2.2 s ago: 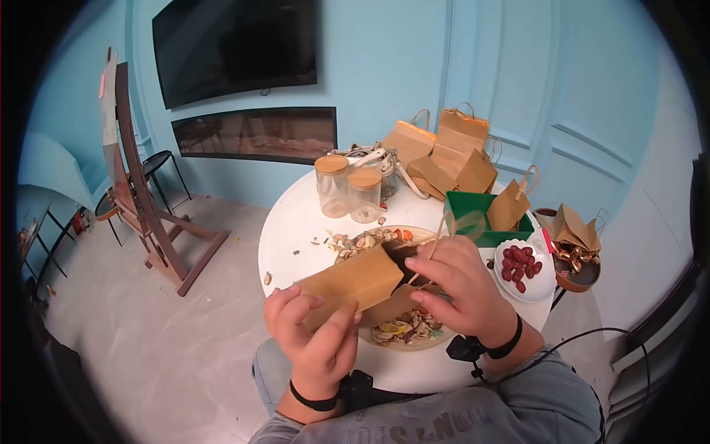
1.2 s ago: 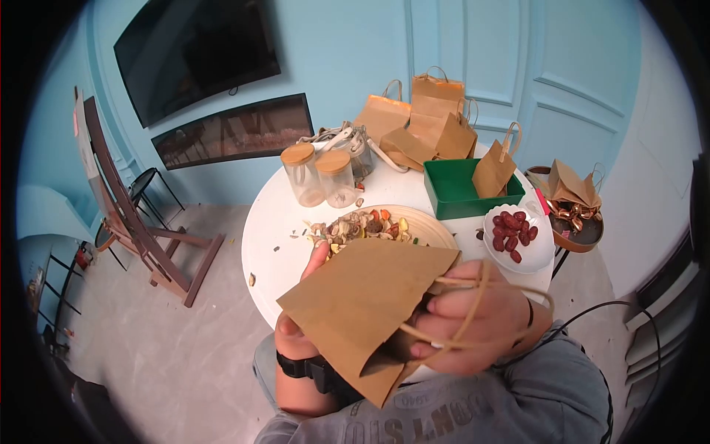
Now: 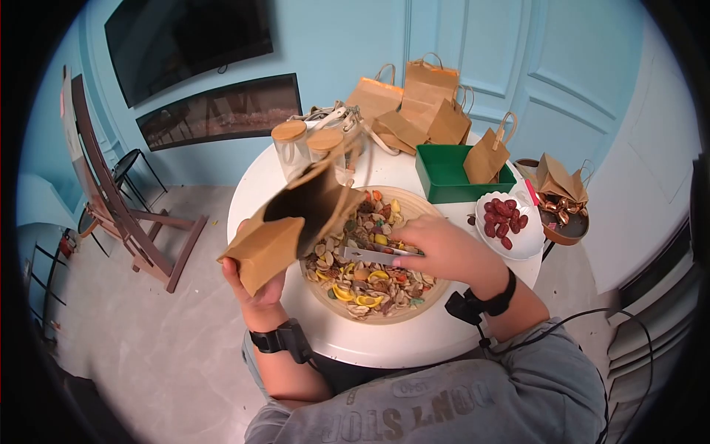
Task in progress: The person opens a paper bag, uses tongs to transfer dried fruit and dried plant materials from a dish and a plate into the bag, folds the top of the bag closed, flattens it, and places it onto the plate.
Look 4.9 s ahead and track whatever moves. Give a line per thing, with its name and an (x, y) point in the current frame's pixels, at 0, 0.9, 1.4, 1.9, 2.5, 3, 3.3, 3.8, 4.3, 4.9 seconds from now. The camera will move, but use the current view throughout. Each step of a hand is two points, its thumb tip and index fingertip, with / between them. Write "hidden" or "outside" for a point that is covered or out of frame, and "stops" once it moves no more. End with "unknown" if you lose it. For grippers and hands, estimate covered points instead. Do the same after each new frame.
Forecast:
brown paper bag with handles: (291, 228) (289, 230) (295, 227) (322, 234) (347, 225) (368, 223) (356, 212) (341, 203) (343, 205) (366, 218)
metal tongs: (379, 253) (381, 226) (493, 221) (517, 246) (537, 204) (480, 191) (465, 193) (511, 205) (511, 236) (518, 215)
dried red date: hidden hidden hidden hidden (509, 181) (421, 176) hidden hidden hidden hidden
left hand: (217, 262)/(247, 218) (210, 264)/(236, 213) (214, 260)/(244, 214) (243, 262)/(271, 212) (272, 246)/(297, 210) (298, 239)/(335, 216) (285, 230)/(333, 211) (274, 229)/(313, 209) (272, 229)/(311, 209) (295, 234)/(326, 216)
right hand: (399, 259)/(397, 240) (388, 247)/(390, 219) (499, 247)/(503, 220) (527, 261)/(531, 252) (548, 232)/(549, 206) (497, 217)/(494, 187) (479, 221)/(476, 184) (521, 228)/(524, 201) (519, 250)/(523, 238) (529, 243)/(533, 210)

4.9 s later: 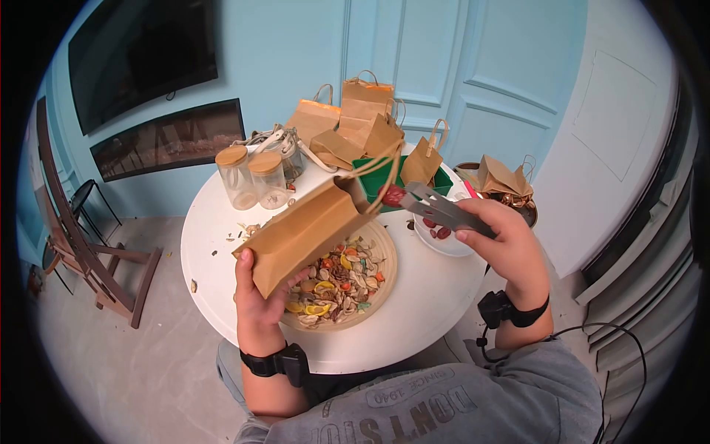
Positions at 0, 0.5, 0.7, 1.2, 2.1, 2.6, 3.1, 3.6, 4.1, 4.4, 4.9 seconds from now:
brown paper bag with handles: (303, 231) (298, 226) (279, 219) (282, 220) (296, 231) (248, 243) (243, 257) (223, 242) (237, 246) (244, 246) (241, 242)
metal tongs: (444, 210) (443, 195) (453, 211) (460, 239) (390, 205) (327, 218) (299, 247) (359, 254) (354, 247) (355, 215) (345, 183)
dried red date: hidden hidden hidden (448, 230) (353, 188) hidden hidden hidden hidden hidden hidden
small brown pine cone: hidden hidden hidden hidden hidden hidden hidden (337, 268) (335, 253) (322, 220) hidden
left hand: (239, 250)/(266, 233) (231, 246)/(266, 230) (217, 245)/(253, 227) (217, 246)/(253, 228) (234, 250)/(266, 234) (188, 267)/(213, 241) (179, 273)/(197, 244) (169, 271)/(190, 240) (178, 267)/(199, 242) (190, 266)/(206, 245) (187, 266)/(206, 244)
right hand: (458, 234)/(459, 204) (448, 226)/(451, 192) (465, 228)/(470, 208) (469, 251)/(472, 239) (401, 223)/(399, 200) (348, 239)/(342, 205) (326, 265)/(310, 232) (379, 260)/(364, 240) (377, 250)/(369, 235) (377, 231)/(367, 209) (361, 206)/(359, 178)

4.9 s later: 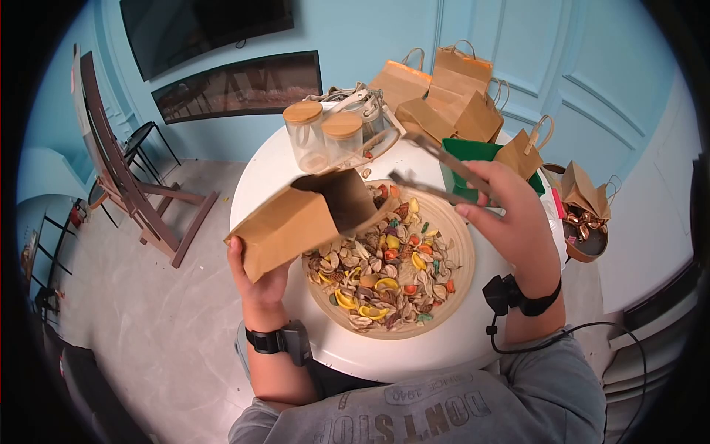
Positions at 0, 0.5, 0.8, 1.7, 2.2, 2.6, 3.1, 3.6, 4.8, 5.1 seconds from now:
brown paper bag with handles: (300, 219) (290, 211) (297, 214) (318, 229) (277, 203) (278, 203) (278, 202) (280, 203) (310, 221) (326, 233)
metal tongs: (444, 178) (415, 200) (415, 213) (423, 214) (430, 232) (395, 276) (396, 260) (389, 255) (444, 206) (437, 206)
dried yellow citrus slice: (386, 284) (386, 284) (386, 284) (386, 284) (386, 284) (386, 284) (373, 270) (361, 257) (394, 210) (392, 212)
left hand: (229, 239)/(257, 215) (226, 237)/(252, 212) (232, 239)/(260, 212) (252, 241)/(275, 218) (221, 239)/(241, 216) (221, 238)/(240, 216) (222, 237)/(242, 215) (222, 237)/(243, 214) (250, 237)/(271, 216) (264, 239)/(280, 217)
right hand: (458, 212)/(462, 174) (426, 215)/(431, 200) (428, 226)/(432, 213) (442, 237)/(442, 205) (451, 255)/(447, 222) (424, 284)/(411, 261) (421, 275)/(419, 254) (418, 266)/(418, 247) (468, 221)/(476, 207) (467, 221)/(477, 208)

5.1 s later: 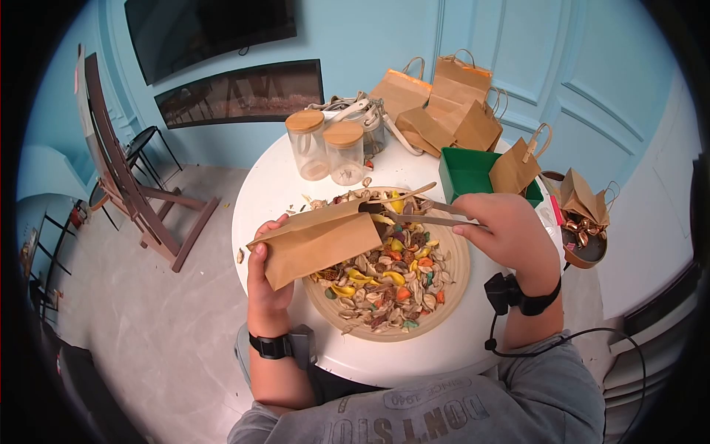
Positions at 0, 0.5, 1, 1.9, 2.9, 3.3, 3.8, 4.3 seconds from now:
brown paper bag with handles: (319, 239) (320, 237) (296, 215) (287, 211) (301, 219) (328, 247) (280, 209) (282, 211)
metal tongs: (427, 213) (417, 232) (443, 208) (428, 262) (441, 215) (422, 235) (429, 263) (421, 243)
brown lotus seed pod: hidden hidden hidden (403, 260) (409, 203) hidden hidden hidden
left hand: (258, 244)/(275, 223) (259, 245)/(275, 223) (231, 239)/(256, 218) (225, 238)/(250, 214) (234, 239)/(260, 220) (262, 246)/(283, 225) (220, 239)/(244, 216) (221, 239)/(244, 217)
right hand: (456, 229)/(467, 216) (443, 244)/(457, 232) (457, 234)/(463, 206) (445, 275)/(446, 251) (459, 233)/(470, 218) (435, 250)/(442, 224) (450, 270)/(449, 245) (443, 253)/(443, 233)

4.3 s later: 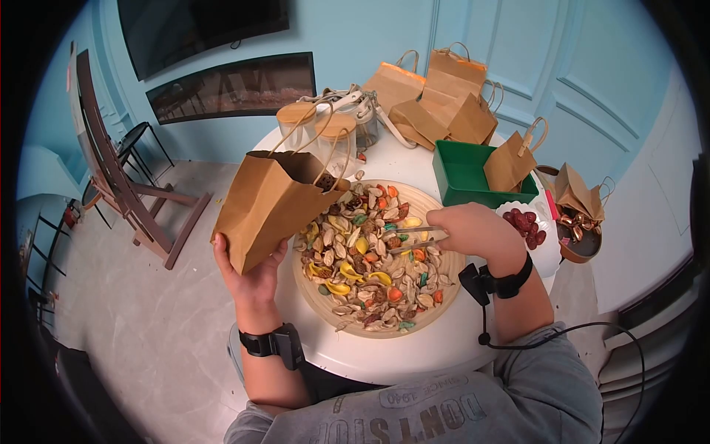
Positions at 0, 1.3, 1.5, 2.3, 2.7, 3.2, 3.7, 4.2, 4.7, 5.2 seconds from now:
brown paper bag with handles: (275, 205) (278, 205) (277, 206) (301, 226) (278, 207) (277, 207) (279, 209) (280, 210) (282, 211) (286, 215)
metal tongs: (417, 238) (420, 234) (420, 233) (417, 219) (432, 204) (413, 250) (398, 252) (400, 251) (414, 233) (408, 231)
round tan dried pod: hidden hidden hidden hidden hidden (372, 262) (371, 253) (369, 249) (376, 226) hidden
left hand: (213, 236)/(236, 212) (216, 235)/(239, 213) (216, 235)/(239, 213) (227, 238)/(259, 217) (215, 236)/(245, 211) stops
right hand: (439, 248)/(440, 228) (439, 245)/(443, 229) (437, 243)/(444, 230) (438, 237)/(452, 219) (454, 227)/(465, 207) (432, 260)/(443, 245) (421, 269)/(429, 250) (420, 260)/(428, 249) (434, 249)/(450, 235) (431, 251)/(450, 233)

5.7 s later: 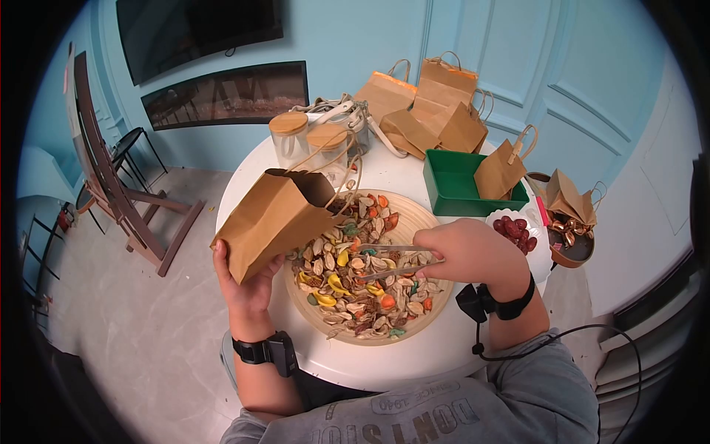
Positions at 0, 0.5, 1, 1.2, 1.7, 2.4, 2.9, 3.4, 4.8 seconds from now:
metal tongs: (397, 260) (383, 282) (376, 284) (376, 284) (374, 285) (373, 285) (370, 286) (364, 286) (364, 286)
right hand: (422, 276)/(431, 254) (408, 293)/(415, 272) (400, 300)/(406, 277) (401, 298)/(407, 275) (402, 298)/(406, 277) (399, 299)/(406, 275) (398, 298)/(404, 276) (393, 299)/(396, 275) (391, 299)/(394, 276)

